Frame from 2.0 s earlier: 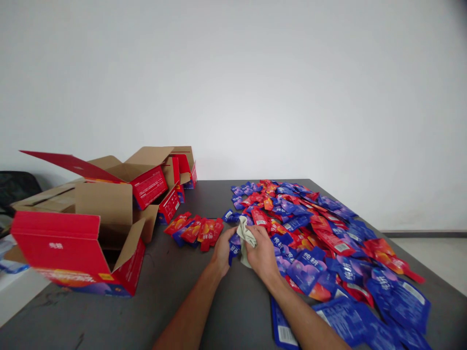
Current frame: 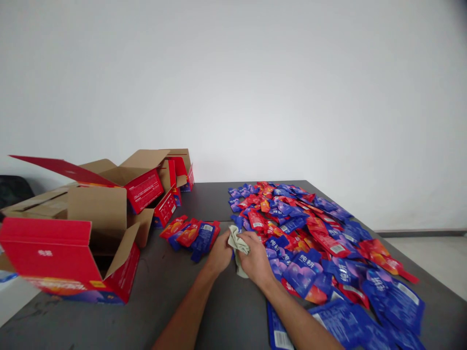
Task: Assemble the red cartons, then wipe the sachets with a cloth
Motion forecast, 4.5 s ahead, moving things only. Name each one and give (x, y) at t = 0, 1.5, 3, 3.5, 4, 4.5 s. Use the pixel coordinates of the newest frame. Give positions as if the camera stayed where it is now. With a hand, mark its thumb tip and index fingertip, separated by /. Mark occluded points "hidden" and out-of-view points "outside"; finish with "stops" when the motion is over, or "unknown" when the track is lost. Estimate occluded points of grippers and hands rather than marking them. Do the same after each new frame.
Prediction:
pale green cloth: (238, 245) (234, 251) (251, 241) (259, 240) (253, 238) (252, 236)
blue sachet: hidden hidden hidden (251, 254) (236, 239) (236, 237)
left hand: (235, 244)/(242, 237) (227, 228)/(233, 229) (242, 250)/(249, 242) (253, 263)/(258, 248) (236, 245)/(235, 234) (235, 243)/(232, 229)
right hand: (242, 248)/(234, 237) (235, 251)/(228, 242) (255, 240)/(249, 237) (260, 236)/(257, 236) (256, 239)/(249, 234) (256, 238)/(251, 226)

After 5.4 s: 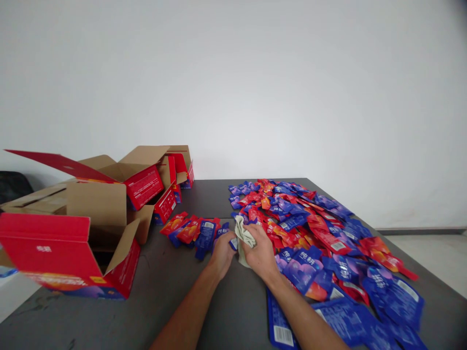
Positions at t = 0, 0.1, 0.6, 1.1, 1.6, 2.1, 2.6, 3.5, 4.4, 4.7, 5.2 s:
pale green cloth: (243, 237) (239, 239) (248, 239) (258, 238) (265, 240) stops
blue sachet: (234, 243) (233, 244) (234, 241) (231, 230) (216, 222) hidden hidden hidden hidden hidden hidden
bunch of red and blue sachets: (191, 231) (191, 231) (191, 231) (191, 231) (191, 231) (198, 232) (198, 226) (200, 205) (200, 195) (198, 196) (203, 198)
left hand: (238, 232)/(241, 229) (237, 231)/(239, 226) (233, 233)/(239, 227) (234, 235)/(235, 223) (219, 233)/(218, 222) (198, 224)/(181, 218) (197, 228)/(195, 222) (202, 221)/(199, 200) (199, 207)/(203, 192) (208, 209)/(209, 197) (226, 231)/(228, 212)
right hand: (246, 241)/(240, 228) (244, 243)/(237, 230) (250, 236)/(245, 228) (261, 233)/(265, 219) unknown

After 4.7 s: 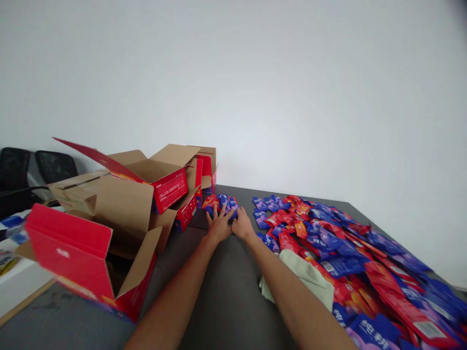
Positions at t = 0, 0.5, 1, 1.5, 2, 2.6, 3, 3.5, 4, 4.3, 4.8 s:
pale green cloth: (306, 279) (306, 279) (286, 282) (285, 279) (288, 274) (280, 287) (306, 263) (302, 262) (311, 267) (294, 268) (295, 265)
red sachet: hidden hidden hidden hidden hidden hidden (279, 272) (281, 275) (279, 283) (277, 276) (281, 285)
left hand: (232, 223)/(234, 209) (253, 259)/(257, 234) (274, 271)/(277, 257) (278, 284)/(276, 260) (285, 276)/(272, 257) (285, 277)/(269, 246) (269, 267)/(271, 259) (276, 276)/(279, 275) (275, 269)/(268, 272) (276, 270)/(266, 266) (282, 299)/(292, 267)
right hand: (236, 221)/(234, 209) (261, 263)/(262, 236) (293, 310)/(292, 260) (298, 286)/(293, 268) (303, 272)/(296, 261) (283, 303)/(286, 260) (314, 276)/(310, 260) (310, 274)/(311, 256) (318, 279)/(324, 256) (300, 281)/(295, 260) (298, 275)/(293, 260)

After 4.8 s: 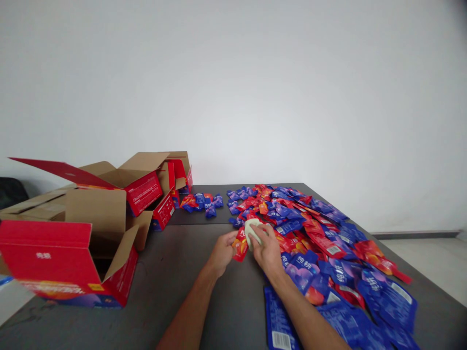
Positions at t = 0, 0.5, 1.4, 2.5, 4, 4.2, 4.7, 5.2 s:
pale green cloth: (252, 231) (238, 245) (236, 248) (256, 246) (232, 251) (239, 243) (238, 247) (254, 237)
red sachet: (240, 245) (232, 230) (239, 231) (215, 229) (209, 239) stops
blue sachet: hidden hidden hidden (239, 223) (236, 228) (236, 234) (237, 235) (240, 241)
left hand: (241, 254)/(248, 232) (233, 241)/(232, 225) (233, 232)/(238, 227) (219, 238)/(221, 231) (230, 229)/(234, 232) (234, 234)/(239, 230) (234, 232)/(240, 230) (239, 245)/(238, 229)
right hand: (252, 236)/(249, 227) (241, 250)/(235, 240) (238, 253)/(230, 243) (257, 239)/(256, 231) (235, 253)/(228, 243) (243, 244)/(238, 235) (242, 250)/(234, 241) (253, 237)/(250, 228)

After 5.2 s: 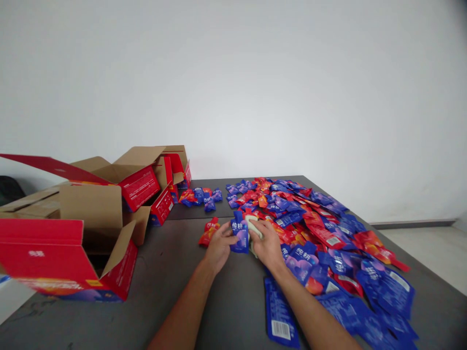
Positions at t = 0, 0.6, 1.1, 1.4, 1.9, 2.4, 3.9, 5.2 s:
pale green cloth: (253, 230) (235, 241) (244, 233) (243, 239) (257, 237) (255, 237) (245, 238) (240, 231)
blue sachet: (239, 234) (223, 223) (234, 242) (225, 227) (209, 233) stops
red sachet: hidden hidden hidden hidden (248, 225) (245, 230) (235, 227) (235, 235)
left hand: (238, 238)/(237, 222) (231, 228)/(229, 217) (240, 240)/(242, 225) (229, 231)/(225, 218) (240, 235)/(244, 224) (246, 238)/(249, 236) (235, 243)/(237, 218) (233, 224)/(240, 219)
right hand: (252, 230)/(249, 221) (241, 248)/(231, 238) (248, 238)/(241, 229) (247, 241)/(239, 233) (259, 232)/(257, 223) (256, 235)/(253, 226) (246, 239)/(240, 229) (241, 240)/(233, 231)

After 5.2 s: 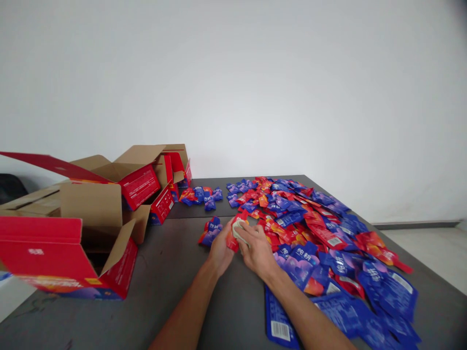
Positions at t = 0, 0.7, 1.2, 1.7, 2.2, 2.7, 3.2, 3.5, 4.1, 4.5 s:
pale green cloth: (240, 230) (250, 241) (265, 238) (250, 247) (252, 241) (250, 229) (241, 245) (252, 241) (237, 240) (234, 249)
red sachet: (234, 234) (224, 228) (210, 235) stops
left hand: (233, 223)/(240, 218) (226, 241)/(229, 231) (245, 244)/(247, 228) unknown
right hand: (241, 240)/(233, 230) (249, 238)/(244, 228) (263, 228)/(262, 221) (244, 233)/(244, 224) (246, 230)/(246, 222) (249, 231)/(245, 223) (240, 247)/(233, 245) (248, 234)/(247, 226) (238, 241)/(231, 234) (234, 253)/(227, 253)

